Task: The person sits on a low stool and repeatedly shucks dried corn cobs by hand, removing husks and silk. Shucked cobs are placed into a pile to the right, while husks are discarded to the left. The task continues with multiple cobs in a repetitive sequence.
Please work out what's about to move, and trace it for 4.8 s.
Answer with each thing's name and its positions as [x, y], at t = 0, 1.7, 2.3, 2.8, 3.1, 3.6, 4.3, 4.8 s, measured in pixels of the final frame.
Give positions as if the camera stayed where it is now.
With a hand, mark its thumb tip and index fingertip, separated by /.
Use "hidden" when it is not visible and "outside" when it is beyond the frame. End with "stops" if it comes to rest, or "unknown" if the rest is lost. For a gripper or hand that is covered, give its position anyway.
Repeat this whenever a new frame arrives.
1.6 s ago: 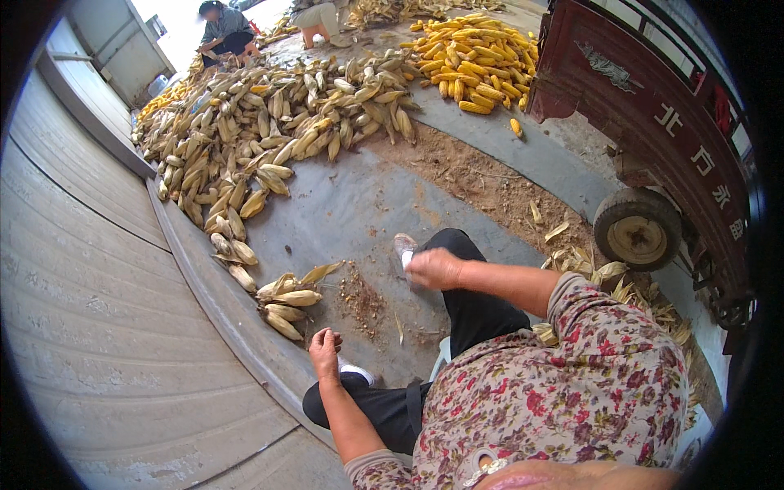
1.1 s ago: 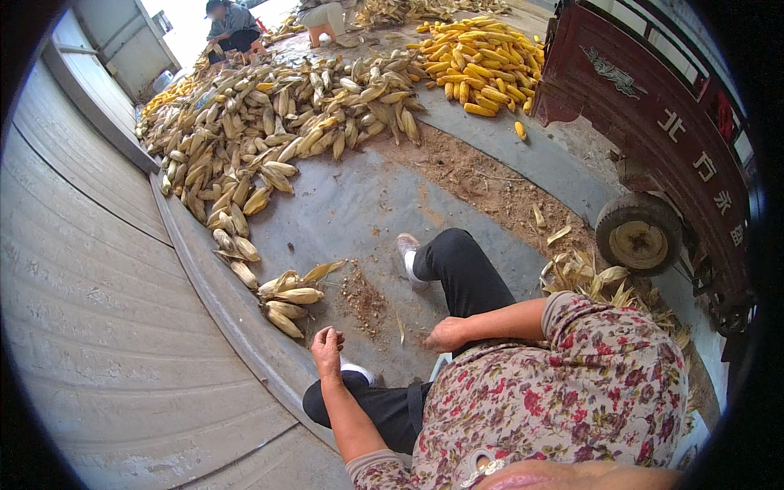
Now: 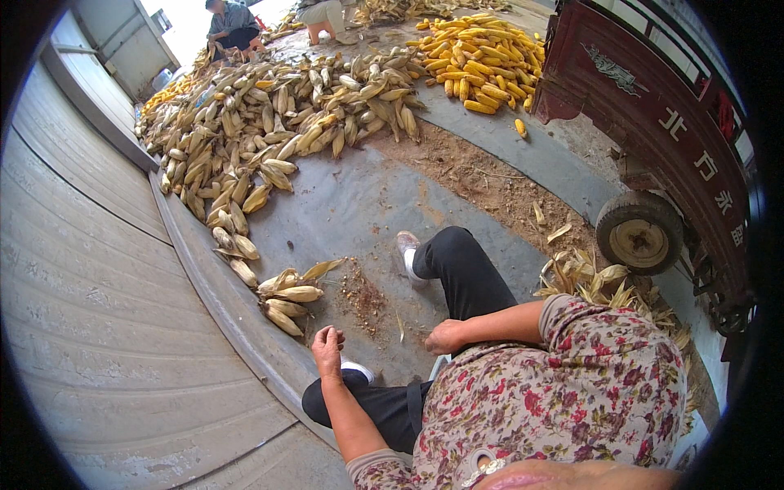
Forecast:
short orange-yellow corn cob: [300, 294] [300, 294] [300, 294] [300, 294] [300, 294] [334, 302] [391, 350] [428, 347]
left hand: [331, 329]/[333, 327] [333, 328]/[336, 326] [361, 327]/[358, 325] [398, 340]/[390, 331] [405, 373]/[392, 356] [354, 376]/[346, 356] [345, 330]/[350, 327] [404, 332]/[402, 330]
right hand: [434, 356]/[433, 351] [436, 362]/[437, 357] [424, 352]/[421, 347] [369, 317]/[367, 309] [321, 295]/[320, 276] [355, 318]/[364, 305] [410, 363]/[398, 354] [408, 342]/[405, 339]

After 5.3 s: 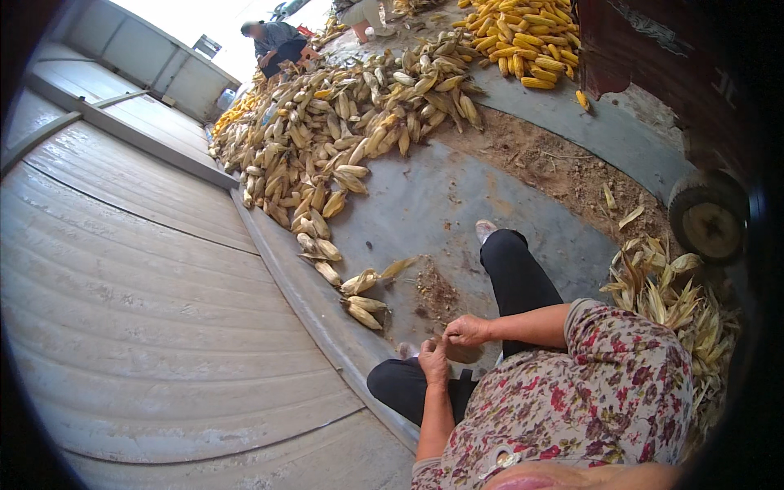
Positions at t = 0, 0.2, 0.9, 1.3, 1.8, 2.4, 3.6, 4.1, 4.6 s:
short orange-yellow corn cob: [459, 349] [463, 348] [461, 341] [434, 326] [433, 322] [416, 331] [429, 313] [433, 313] [435, 307]
left hand: [443, 335]/[440, 345] [447, 336]/[444, 347] [444, 329]/[445, 327] [400, 330]/[406, 323] [395, 329]/[407, 319] [376, 326]/[388, 324] [389, 315]/[400, 320] [415, 328]/[420, 337] [434, 328]/[431, 328]
right hand: [449, 340]/[446, 339] [452, 340]/[450, 340] [449, 327]/[448, 322] [443, 292]/[439, 294] [424, 334]/[420, 333] [444, 357]/[440, 355] [427, 329]/[422, 304] [430, 303]/[440, 307] [427, 300]/[439, 299]

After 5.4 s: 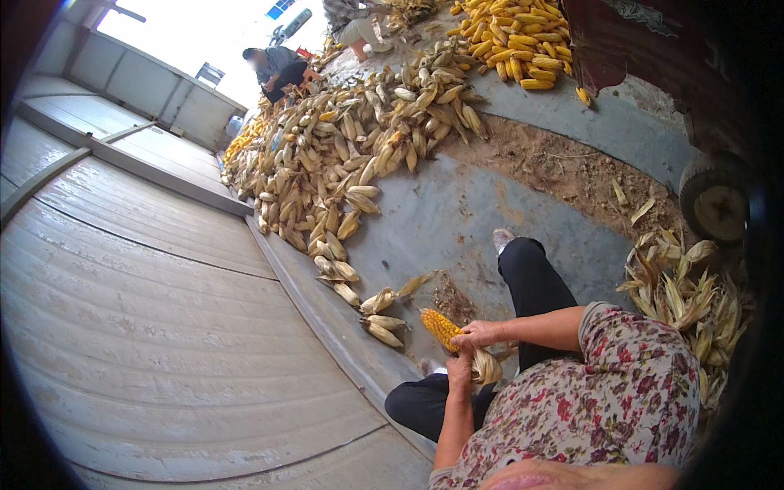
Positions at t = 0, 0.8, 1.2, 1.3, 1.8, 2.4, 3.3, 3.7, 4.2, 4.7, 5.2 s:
short orange-yellow corn cob: [442, 330] [438, 331] [442, 327] [453, 321] [448, 325] [446, 339] [443, 324] [458, 322] [444, 269] [469, 105] hidden
bunch of dried corn husks: [485, 366] [480, 371] [486, 367] [502, 365] [499, 364] [498, 363] [498, 363] [498, 384] [462, 361] [451, 373] [462, 358]
left hand: [465, 340]/[468, 344] [452, 337]/[464, 333] [466, 338]/[467, 334] [476, 333]/[474, 329] [476, 332]/[478, 336] [469, 339]/[476, 344] [473, 328]/[473, 329] [495, 344]/[493, 343] [412, 336]/[421, 337] [398, 364]/[410, 364] [410, 350]/[422, 348]
right hand: [453, 341]/[461, 345] [453, 350]/[458, 347] [452, 323]/[456, 314] [439, 318]/[443, 315] [421, 304]/[414, 278] [221, 117]/[223, 39] [418, 315]/[423, 316] [433, 317]/[444, 319] [435, 252]/[436, 263] [466, 114]/[467, 121] [431, 269]/[433, 272]

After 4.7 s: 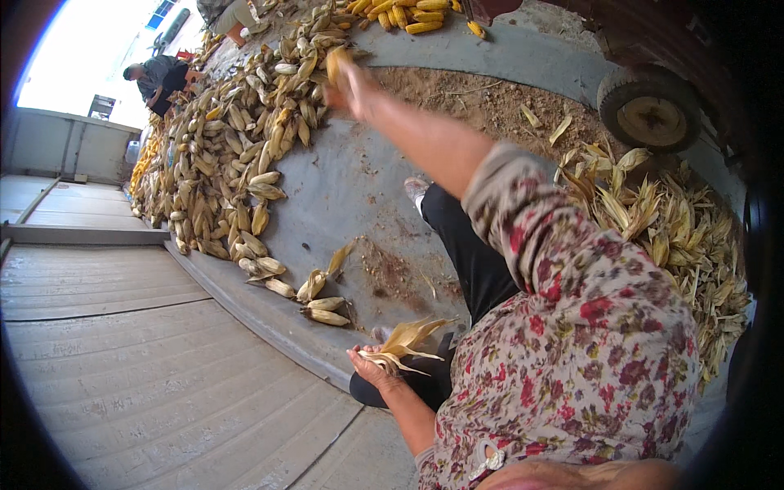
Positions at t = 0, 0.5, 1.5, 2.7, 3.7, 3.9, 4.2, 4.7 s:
bunch of dried corn husks: [402, 345] [406, 329] [414, 325] [471, 128] hidden hidden hidden hidden
left hand: [346, 354]/[358, 351] [352, 337]/[363, 331] [360, 328]/[367, 323] [351, 347]/[353, 339] [348, 324]/[351, 320] [359, 327]/[358, 322] [351, 341]/[344, 332] [335, 368]/[329, 353]
right hand: [335, 80]/[339, 85] [341, 250]/[346, 252] [397, 338]/[384, 323] [455, 114]/[454, 101] [375, 217]/[373, 208] [370, 272]/[369, 262] [348, 286]/[349, 280] [325, 279]/[313, 273]

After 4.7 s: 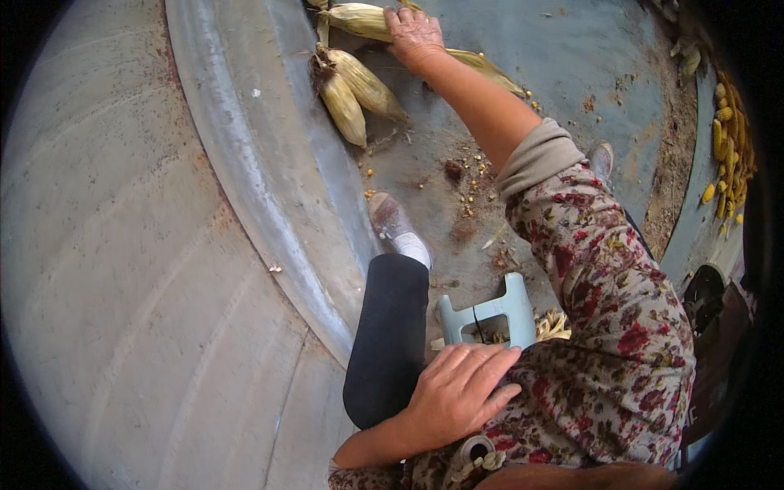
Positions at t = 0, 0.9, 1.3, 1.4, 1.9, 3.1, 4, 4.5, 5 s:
long yellow corn cob: [374, 22] [560, 316] [576, 342] [579, 341] [604, 325] [550, 325] [549, 331] [572, 302] [654, 257]
left hand: [517, 386]/[518, 347] [561, 300]/[546, 259] [575, 311]/[560, 291] [575, 312]/[553, 295] [594, 313]/[586, 311] [448, 242]/[470, 232] [475, 333]/[511, 304] [471, 284]/[516, 293] [545, 284]/[544, 284]
right hand: [395, 38]/[391, 12] [553, 308]/[548, 262] [597, 303]/[580, 290] [604, 302]/[587, 297] [620, 271]/[606, 271] [585, 345]/[578, 339] [533, 337]/[561, 282] [546, 331]/[553, 262] [663, 230]/[633, 203]

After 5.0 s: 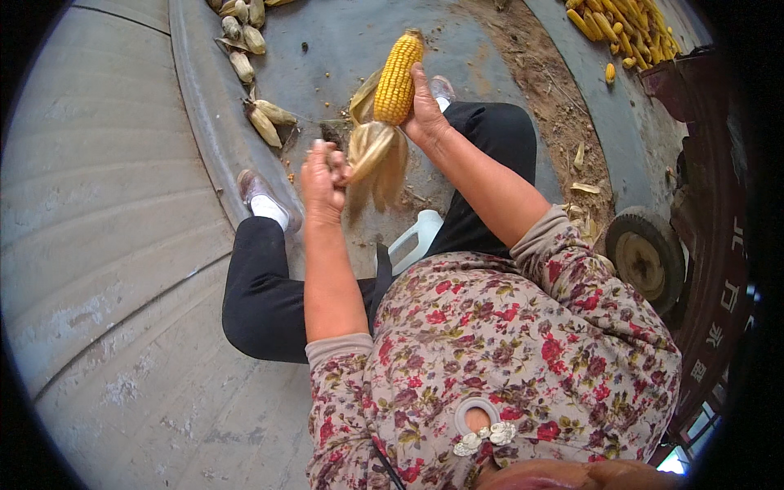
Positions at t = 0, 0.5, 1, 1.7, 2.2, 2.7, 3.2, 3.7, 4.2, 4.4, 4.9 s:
long yellow corn cob: [398, 80] [383, 108] [378, 130] [366, 160] [353, 172] [353, 169] [354, 172] [363, 163] [352, 170] [349, 175] [358, 161]
left hand: [318, 141]/[330, 149] [400, 155]/[371, 130] [400, 174]/[384, 167] [392, 196]/[389, 196] [377, 194]/[379, 198] [373, 191]/[375, 195] [373, 190]/[376, 193] [385, 186]/[384, 190] [373, 189]/[376, 192] [370, 192]/[374, 195] [381, 185]/[383, 188]
right hand: [416, 66]/[389, 74] [396, 103]/[381, 112] [388, 123]/[379, 132] [373, 99]/[382, 80] unknown

